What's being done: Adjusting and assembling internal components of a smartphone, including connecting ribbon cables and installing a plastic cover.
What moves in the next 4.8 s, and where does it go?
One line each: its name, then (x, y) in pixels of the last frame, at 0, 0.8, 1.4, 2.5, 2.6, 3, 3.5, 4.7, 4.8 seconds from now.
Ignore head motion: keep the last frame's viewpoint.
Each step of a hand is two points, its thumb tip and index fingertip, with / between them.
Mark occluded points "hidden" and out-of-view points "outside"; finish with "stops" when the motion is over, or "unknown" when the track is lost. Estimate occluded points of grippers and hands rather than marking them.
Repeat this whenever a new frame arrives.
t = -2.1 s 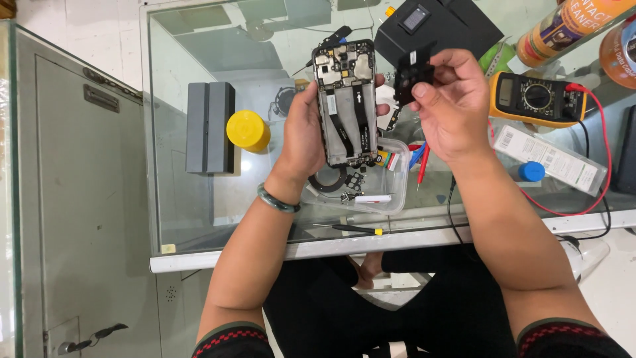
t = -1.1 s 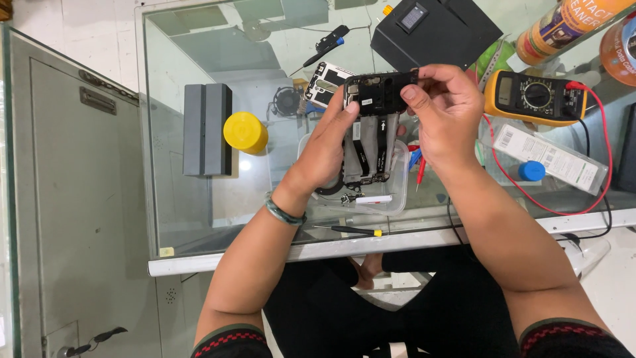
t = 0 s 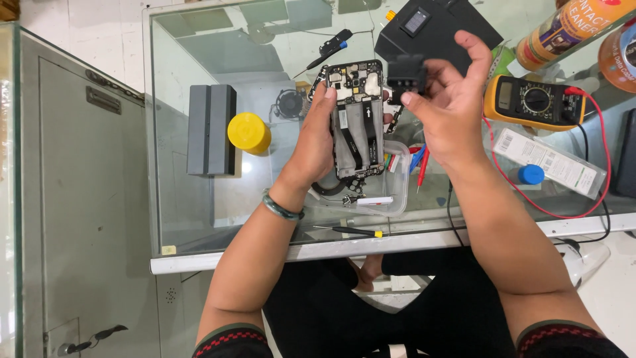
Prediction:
opened smartphone chassis: (356, 119) (373, 137) (376, 137) (373, 131) (374, 132) (374, 136) (376, 146) (380, 153) (381, 155)
black plastic motherboard cover: (406, 77) (384, 106) (382, 107) (375, 94) (376, 95) (377, 99) (380, 109) (386, 114) (386, 116)
left hand: (335, 88)/(356, 89) (356, 110)/(355, 89) (363, 106)/(374, 84) (346, 96)/(369, 96) (346, 98)/(367, 96) (355, 104)/(374, 93) (360, 108)/(375, 102) (374, 114)/(383, 121) (374, 116)/(384, 123)
right hand: (406, 96)/(456, 42) (407, 91)/(419, 80) (399, 94)/(411, 91) (410, 98)/(390, 98) (399, 104)/(388, 97) (398, 108)/(395, 109) (396, 108)/(401, 125) (385, 113)/(398, 124) (384, 113)/(397, 124)

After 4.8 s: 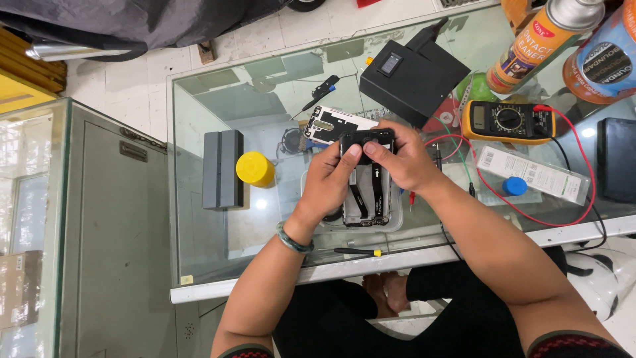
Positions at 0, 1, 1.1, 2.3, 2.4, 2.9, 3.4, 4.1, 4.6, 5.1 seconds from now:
black plastic motherboard cover: (367, 145) (362, 146) (362, 146) (362, 161) (363, 162) (361, 152) (361, 147) (361, 145) (360, 150) (363, 154)
left hand: (355, 146)/(365, 151) (355, 151)/(358, 153) (353, 153)/(357, 155) (358, 160)/(354, 177) (359, 162)/(353, 182) (346, 146)/(353, 167) (349, 154)/(361, 153) (345, 154)/(358, 149) (343, 158)/(357, 155) (348, 165)/(358, 168)
right hand: (365, 143)/(378, 151) (372, 137)/(380, 161) (378, 134)/(384, 160) (378, 151)/(384, 172) (373, 152)/(382, 173) (376, 141)/(387, 166) (376, 128)/(374, 159) (379, 152)/(371, 154) (378, 147)/(384, 162) (378, 146)/(392, 166)

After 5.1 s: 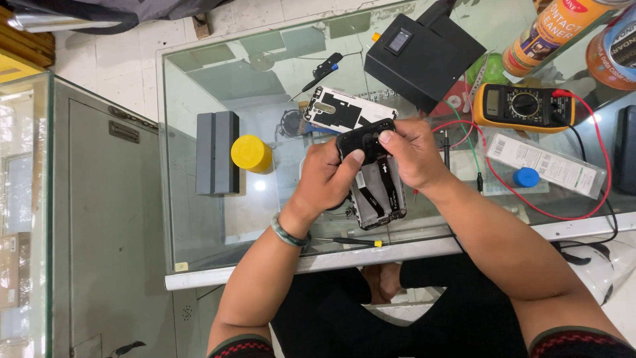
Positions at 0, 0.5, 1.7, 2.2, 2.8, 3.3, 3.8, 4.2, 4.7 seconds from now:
opened smartphone chassis: (373, 176) (375, 183) (369, 175) (369, 172) (356, 148) (353, 149) (365, 157) (367, 166) (368, 166)
black plastic motherboard cover: (366, 141) (368, 150) (362, 140) (360, 135) (340, 113) (337, 115) (352, 124) (353, 132) (353, 133)
left hand: (350, 152)/(360, 156) (350, 155)/(358, 167) (334, 137)/(346, 160) (339, 138)/(353, 144) (322, 128)/(338, 133) (319, 130)/(333, 130) (334, 137)/(348, 139) (337, 138)/(350, 142) (337, 136)/(348, 152)
right hand: (383, 132)/(397, 153) (381, 136)/(400, 161) (389, 134)/(392, 153) (382, 129)/(384, 147) (370, 139)/(347, 128) (382, 132)/(378, 106) (375, 128)/(383, 142) (376, 137)/(388, 148) (378, 139)/(389, 149)

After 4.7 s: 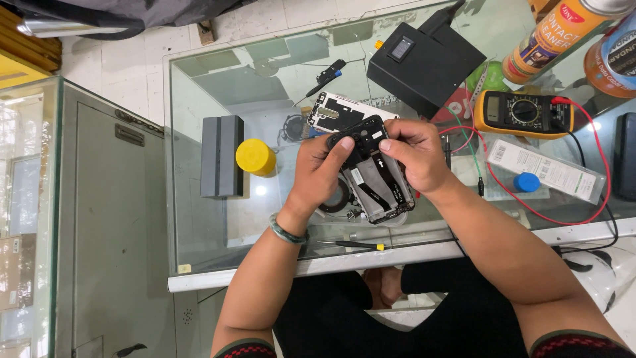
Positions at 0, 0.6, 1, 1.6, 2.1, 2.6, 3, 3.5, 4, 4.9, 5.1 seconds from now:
opened smartphone chassis: (371, 170) (372, 176) (368, 179) (371, 168) (354, 166) (352, 172) (352, 168) (354, 170) (351, 172) (339, 162) (341, 162)
black plastic motherboard cover: (357, 137) (361, 143) (360, 148) (366, 140) (350, 134) (349, 137) (350, 137) (353, 138) (351, 135) (336, 121) (331, 118)
left hand: (341, 140)/(352, 156) (348, 142)/(352, 166) (357, 144)/(364, 149) (362, 151)/(370, 119) (316, 141)/(349, 99) (322, 141)/(350, 103) (320, 149)/(352, 107) (323, 153)/(353, 113) (324, 153)/(355, 114) (319, 145)/(337, 100) (315, 135)/(324, 95)
right hand: (381, 143)/(391, 153) (385, 133)/(397, 154) (381, 136)/(396, 164) (387, 132)/(385, 141) (350, 157)/(354, 127) (361, 158)/(355, 140) (356, 160)/(353, 149) (363, 158)/(345, 154) (362, 157)/(338, 150) (347, 177)/(325, 141) (358, 171)/(331, 142)

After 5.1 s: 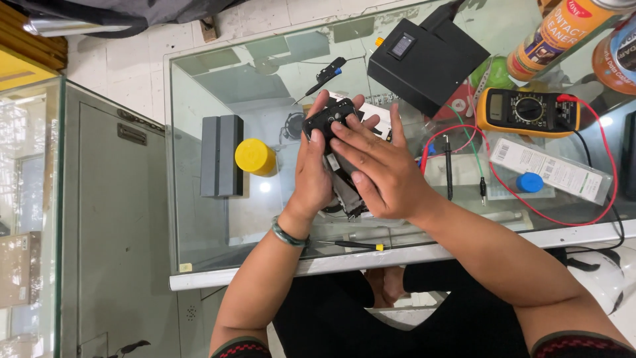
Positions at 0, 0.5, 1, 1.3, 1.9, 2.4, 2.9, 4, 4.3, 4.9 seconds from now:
opened smartphone chassis: (340, 162) (362, 170) (358, 170) (358, 176) (361, 177) (360, 175) (357, 169) (359, 176) (356, 174) (314, 148)
black plastic motherboard cover: (330, 118) (352, 136) (350, 137) (354, 143) (357, 141) (352, 139) (352, 131) (354, 141) (350, 138) (299, 110)
left hand: (314, 135)/(323, 95) (333, 145)/(351, 106) (348, 140)/(354, 120) (366, 146)/(365, 136) (361, 149)/(362, 130) (352, 135)/(360, 131) (336, 133)/(349, 138) (348, 145)/(354, 146) (347, 145)/(352, 146) (295, 112)/(299, 116)
right hand: (357, 172)/(330, 142) (374, 139)/(387, 162) (373, 135)/(389, 162) (377, 132)/(398, 161) (383, 126)/(393, 162) (375, 137)/(386, 160) (370, 129)/(367, 154) (390, 124)/(399, 157) (374, 138)/(393, 161) (408, 115)/(398, 111)

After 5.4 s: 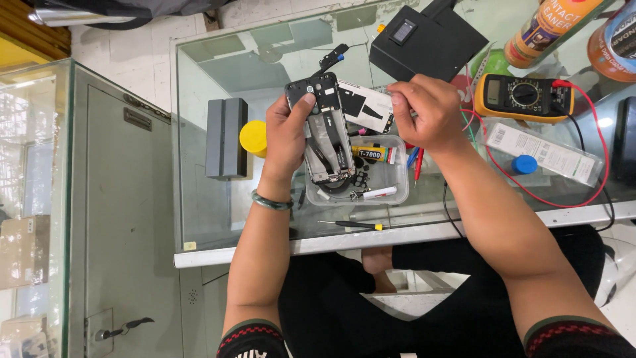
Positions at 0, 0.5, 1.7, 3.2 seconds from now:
opened smartphone chassis: (321, 129) (329, 137) (348, 122) (338, 128)
black plastic motherboard cover: (312, 93) (326, 100) (341, 94) (328, 92)
left hand: (310, 94)/(314, 98) (323, 104)/(315, 83) (341, 97)/(329, 79) (325, 94)/(319, 78)
right hand: (395, 93)/(389, 90) (372, 105)/(366, 102) (229, 135)/(236, 137) (250, 164)/(243, 176)

